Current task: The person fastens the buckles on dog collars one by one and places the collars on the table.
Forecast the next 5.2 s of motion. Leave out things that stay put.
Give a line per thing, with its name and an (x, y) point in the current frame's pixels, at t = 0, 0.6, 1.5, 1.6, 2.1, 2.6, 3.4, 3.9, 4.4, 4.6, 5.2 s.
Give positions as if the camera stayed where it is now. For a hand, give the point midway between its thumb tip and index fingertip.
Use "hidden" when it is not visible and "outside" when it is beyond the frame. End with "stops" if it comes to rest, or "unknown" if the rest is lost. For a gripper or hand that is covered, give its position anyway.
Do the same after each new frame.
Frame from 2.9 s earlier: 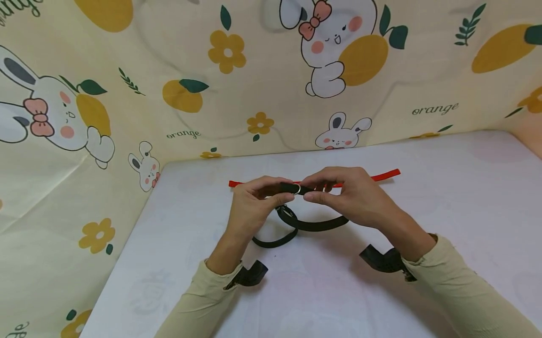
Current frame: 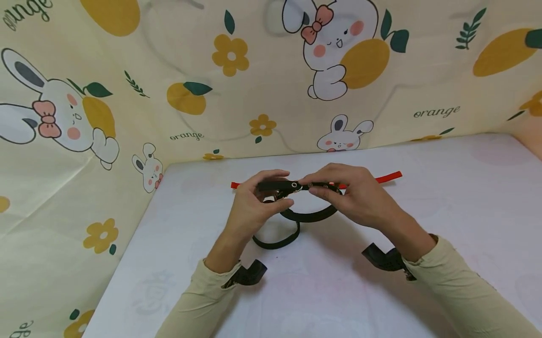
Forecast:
left hand: (296, 187) (292, 187) (296, 188) (295, 186) (293, 187) (297, 188) (284, 178) (292, 183) (288, 180) (285, 178) (291, 184)

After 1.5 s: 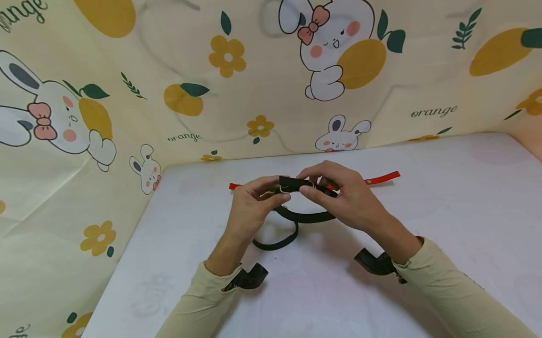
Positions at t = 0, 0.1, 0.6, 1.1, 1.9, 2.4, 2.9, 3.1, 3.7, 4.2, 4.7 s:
left hand: (294, 188) (293, 187) (291, 188) (294, 188) (282, 178) (290, 183) (285, 180) (282, 179) (289, 184) (282, 179) (283, 179)

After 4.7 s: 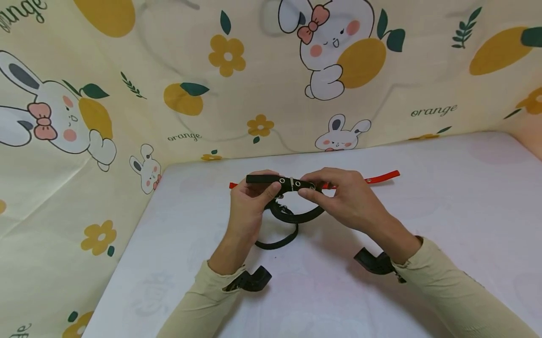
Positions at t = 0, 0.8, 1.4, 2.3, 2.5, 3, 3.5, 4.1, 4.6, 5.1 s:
left hand: (283, 179) (292, 182) (290, 180) (280, 181) (279, 183) (278, 179) (294, 189) stops
right hand: (304, 189) (309, 177) (306, 178) (314, 174) (316, 174) (315, 177) (309, 180) (306, 183) (305, 184) (304, 190)

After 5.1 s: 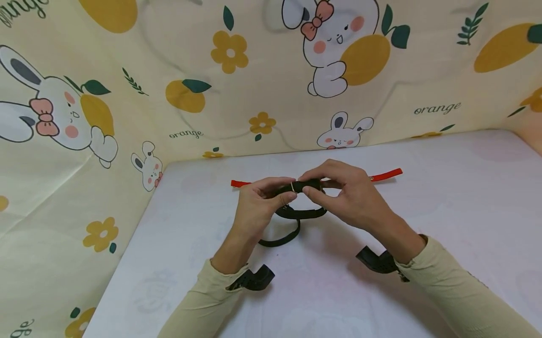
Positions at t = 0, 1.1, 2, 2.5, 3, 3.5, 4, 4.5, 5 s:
black dog collar: (302, 214) (302, 216) (307, 207) (303, 205) (316, 219) (326, 227) (327, 234) stops
left hand: (300, 187) (290, 178) (285, 177) (275, 166) (291, 182) (306, 199) (311, 211) (310, 213) (269, 185)
right hand: (307, 188) (307, 185) (326, 171) (326, 170) (336, 191) (346, 203) (347, 214) (347, 217) (371, 185)

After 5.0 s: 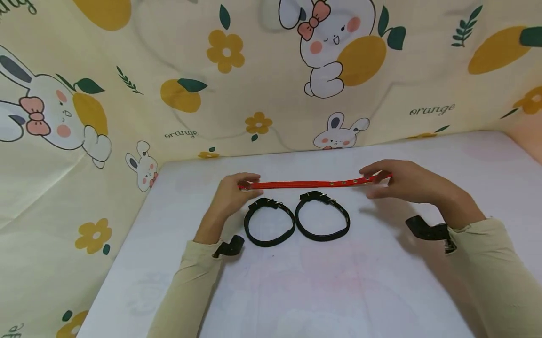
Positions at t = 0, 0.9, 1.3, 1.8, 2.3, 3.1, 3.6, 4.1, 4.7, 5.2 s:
red dog collar: (313, 184) (312, 184) (310, 185) (310, 185) (310, 185) (312, 187) (312, 197) (311, 208) stops
left hand: (266, 186) (239, 187) (241, 188) (237, 187) (239, 183) (242, 157) (252, 160) (265, 165) (286, 176) (289, 181)
right hand: (367, 185) (392, 176) (387, 171) (372, 169) (370, 164) (377, 135) (362, 144) (321, 166) (311, 183) (311, 185)

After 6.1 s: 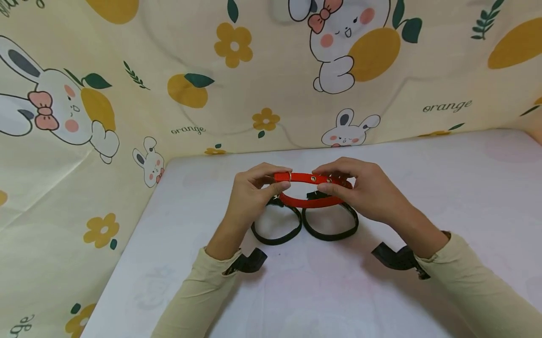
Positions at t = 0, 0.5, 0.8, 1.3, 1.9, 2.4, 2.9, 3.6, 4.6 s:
left hand: (297, 178) (294, 176) (298, 181) (305, 187) (301, 183) (298, 177) (309, 187) (304, 182) (305, 180)
right hand: (320, 183) (326, 178) (322, 184) (317, 189) (323, 177) (323, 170) (315, 178) (314, 180) (313, 185)

